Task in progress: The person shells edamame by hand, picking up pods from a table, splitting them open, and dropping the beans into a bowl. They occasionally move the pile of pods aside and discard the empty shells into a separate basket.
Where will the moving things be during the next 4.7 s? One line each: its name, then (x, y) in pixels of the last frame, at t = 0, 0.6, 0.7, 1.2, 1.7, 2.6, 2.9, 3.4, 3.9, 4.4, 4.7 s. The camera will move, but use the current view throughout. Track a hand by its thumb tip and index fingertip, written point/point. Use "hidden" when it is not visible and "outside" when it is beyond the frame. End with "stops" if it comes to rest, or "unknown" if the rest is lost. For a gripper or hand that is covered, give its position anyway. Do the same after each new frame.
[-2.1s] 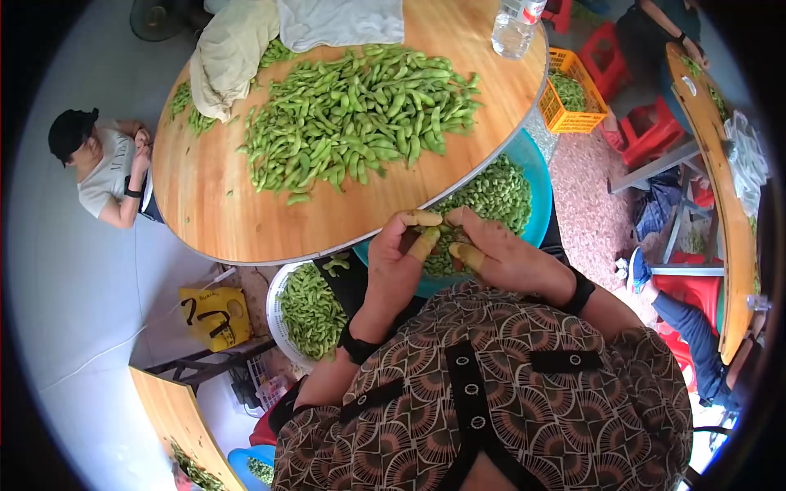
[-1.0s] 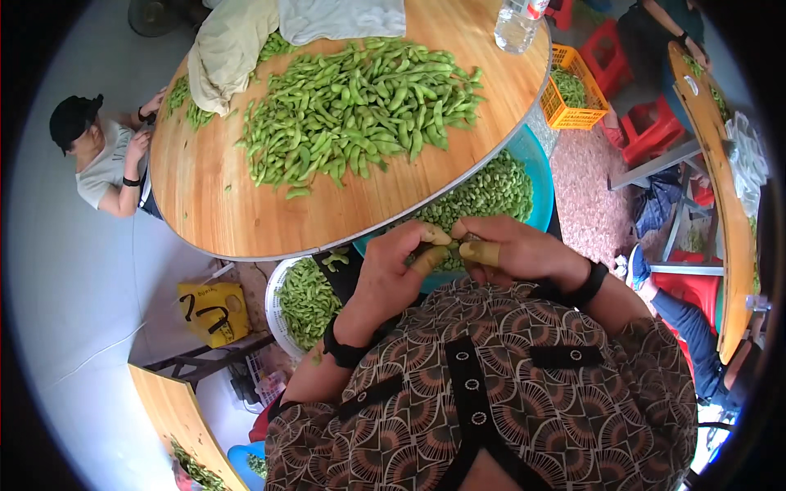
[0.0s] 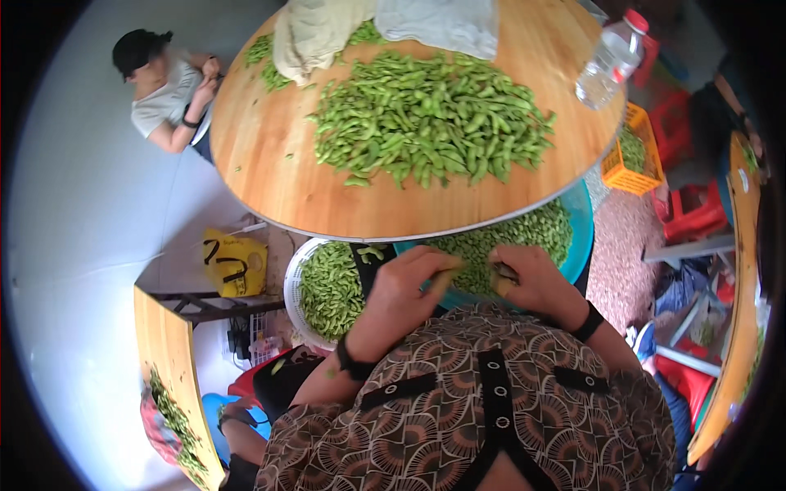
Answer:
small metal shelling blade: (505, 271) (508, 260) (508, 259) (501, 237) (510, 236) (527, 273) (515, 249) (516, 251) (510, 251) (514, 259) (494, 253)
green edamame pod: (357, 182) (414, 206) (425, 211) (482, 238) (497, 224) (500, 239) (499, 239) (499, 243) (502, 258) (490, 255) (479, 252)
left hand: (452, 274)/(458, 261) (359, 184)/(361, 170) (360, 184)/(365, 168) (468, 239)/(481, 217) (477, 241)/(490, 217) (490, 254)/(498, 240) (484, 249)/(487, 237) (483, 245)/(488, 242) (494, 263)/(500, 255) (402, 273)/(401, 269) (479, 277)/(477, 263)
right hand: (500, 280)/(497, 265) (501, 269)/(497, 255) (499, 270)/(494, 257) (501, 245)/(482, 240) (506, 241)/(490, 233) (515, 241)/(494, 237) (506, 249)/(494, 242) (507, 262)/(503, 253) (506, 259)/(506, 240) (507, 269)/(502, 262) (485, 272)/(482, 262)

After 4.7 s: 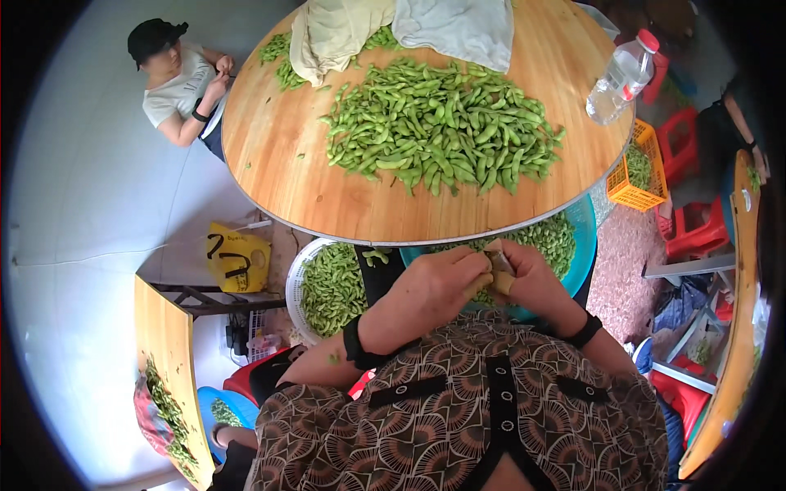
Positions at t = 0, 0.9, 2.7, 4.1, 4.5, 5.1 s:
small metal shelling blade: (500, 261) (518, 278) (525, 275) (513, 263) (506, 269) (515, 241)
green edamame pod: hidden hidden (501, 239) (464, 280) hidden hidden
left hand: (485, 284)/(484, 271) (381, 165)/(375, 157) (496, 247)/(505, 224) (447, 285)/(449, 278) (405, 180)/(405, 170) (487, 242)/(501, 220)
right hand: (490, 280)/(488, 270) (511, 286)/(516, 278) (516, 246)/(501, 235) (516, 272)/(513, 258) (503, 277)/(504, 262) (510, 251)/(499, 245)

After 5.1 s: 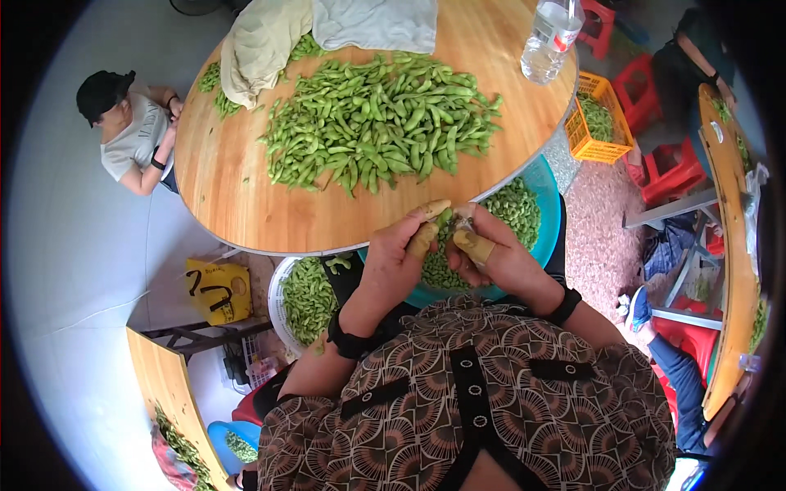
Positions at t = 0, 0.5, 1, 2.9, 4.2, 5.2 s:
small metal shelling blade: (462, 223) (484, 262) (491, 264) (493, 231) (466, 248) (448, 241)
green edamame pod: (445, 218) (447, 237) (456, 242) (443, 238) hidden hidden
green edamame pod: hidden hidden hidden hidden (354, 195) (425, 237)
left hand: (433, 230)/(443, 205) (435, 244)/(448, 224) (446, 248)/(452, 238) (447, 250)/(450, 233) (346, 211)/(342, 197) (414, 248)/(413, 236)
right hand: (459, 235)/(446, 231) (465, 239)/(445, 235) (473, 245)/(457, 237) (479, 233)/(484, 222) (456, 260)/(452, 244) (447, 253)/(430, 227)

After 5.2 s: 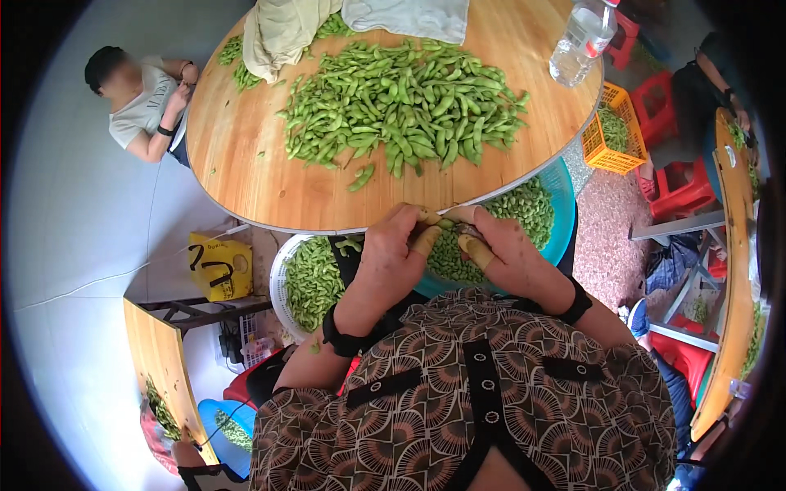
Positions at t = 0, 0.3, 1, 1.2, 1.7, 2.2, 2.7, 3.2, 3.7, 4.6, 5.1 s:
small metal shelling blade: (469, 231) (479, 241) (491, 242) (491, 252) (484, 236) (481, 249) (510, 246) (496, 221) (499, 223) (496, 223) (495, 235)
green edamame pod: (446, 225) (456, 238) (466, 238) (472, 260) (463, 238) (425, 268) hidden hidden hidden hidden hidden
green edamame pod: (361, 179) (361, 179) (361, 179) (361, 179) (361, 179) (361, 179) (371, 176) (480, 218) (481, 217) (483, 217) (476, 232)
left hand: (433, 235)/(433, 222) (444, 243)/(444, 233) (451, 247)/(452, 237) (456, 265)/(462, 255) (458, 251)/(459, 237) (427, 273)/(422, 265) (369, 176)/(366, 167) (464, 226)/(470, 211) (467, 232)/(478, 202) (472, 234)/(473, 216) (464, 228)/(471, 224)
right hand: (467, 242)/(452, 215) (481, 249)/(464, 227) (486, 249)/(473, 231) (488, 261)/(477, 258) (471, 246)/(468, 225) (480, 256)/(474, 238) (500, 256)/(497, 242) (494, 227)/(480, 217) (496, 230)/(478, 217) (492, 227)/(478, 224) (497, 238)/(483, 232)

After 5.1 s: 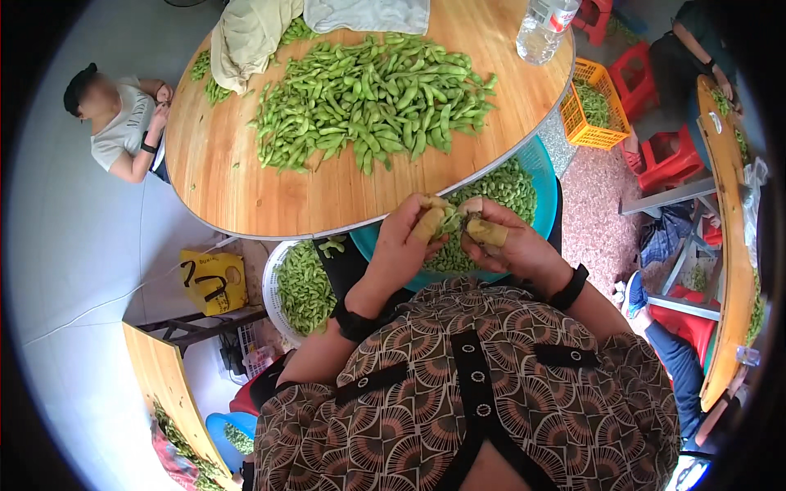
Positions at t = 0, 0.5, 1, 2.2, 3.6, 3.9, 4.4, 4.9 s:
small metal shelling blade: (472, 222) (479, 214) (470, 222) (476, 232) (465, 217) (477, 243) (473, 217) (465, 227)
green edamame pod: (450, 221) (449, 232) (453, 241) hidden hidden hidden hidden hidden
green edamame pod: hidden hidden hidden hidden (446, 211) (443, 211) (445, 218) (422, 247)
left hand: (439, 218)/(446, 214) (439, 241)/(440, 230) (448, 251)/(448, 238) (355, 168)/(354, 157) (434, 225)/(443, 195) (435, 224)/(436, 202) (433, 226)/(438, 211) (413, 245)/(413, 240)
right hand: (474, 226)/(458, 220) (459, 239)/(466, 226) (469, 234)/(460, 224) (472, 241)/(464, 229) (458, 220)/(440, 216) (456, 211)/(437, 210) (458, 229)/(458, 201) (466, 232)/(460, 214)

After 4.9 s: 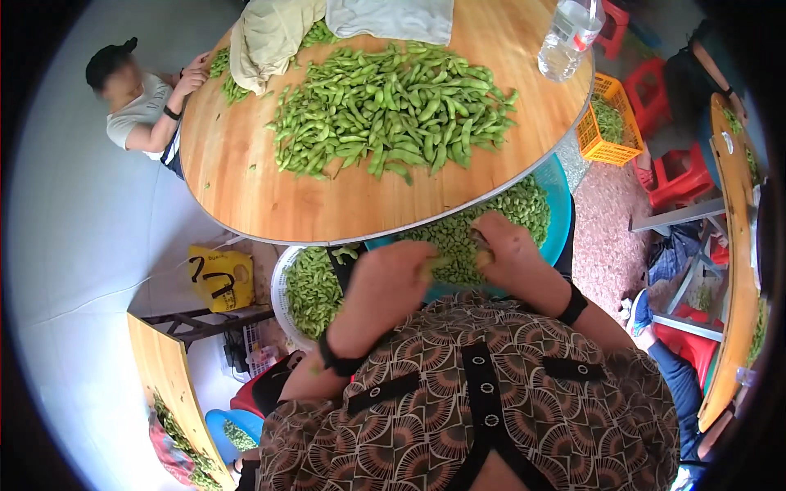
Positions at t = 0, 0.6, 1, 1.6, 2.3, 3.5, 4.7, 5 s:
small metal shelling blade: (480, 243) (485, 238) (466, 229) (481, 252) (480, 237) (463, 225) (481, 228) (499, 262)
green edamame pod: (399, 171) (401, 174) (442, 222) (465, 263) (466, 237) hidden hidden hidden
green edamame pod: hidden hidden hidden hidden hidden (425, 189) (467, 229) (465, 227)
left hand: (429, 258)/(429, 253) (392, 193)/(396, 169) (426, 230)/(428, 217) (444, 264)/(450, 255) (452, 259)/(462, 242) (411, 203)/(407, 190) (451, 241)/(462, 209) (458, 246)/(463, 217)
right hand: (481, 248)/(476, 230) (476, 250)/(469, 229) (464, 243)/(448, 214) (480, 258)/(466, 264) (473, 247)/(462, 240) (463, 239)/(446, 229) (474, 239)/(457, 225) (481, 234)/(463, 230)

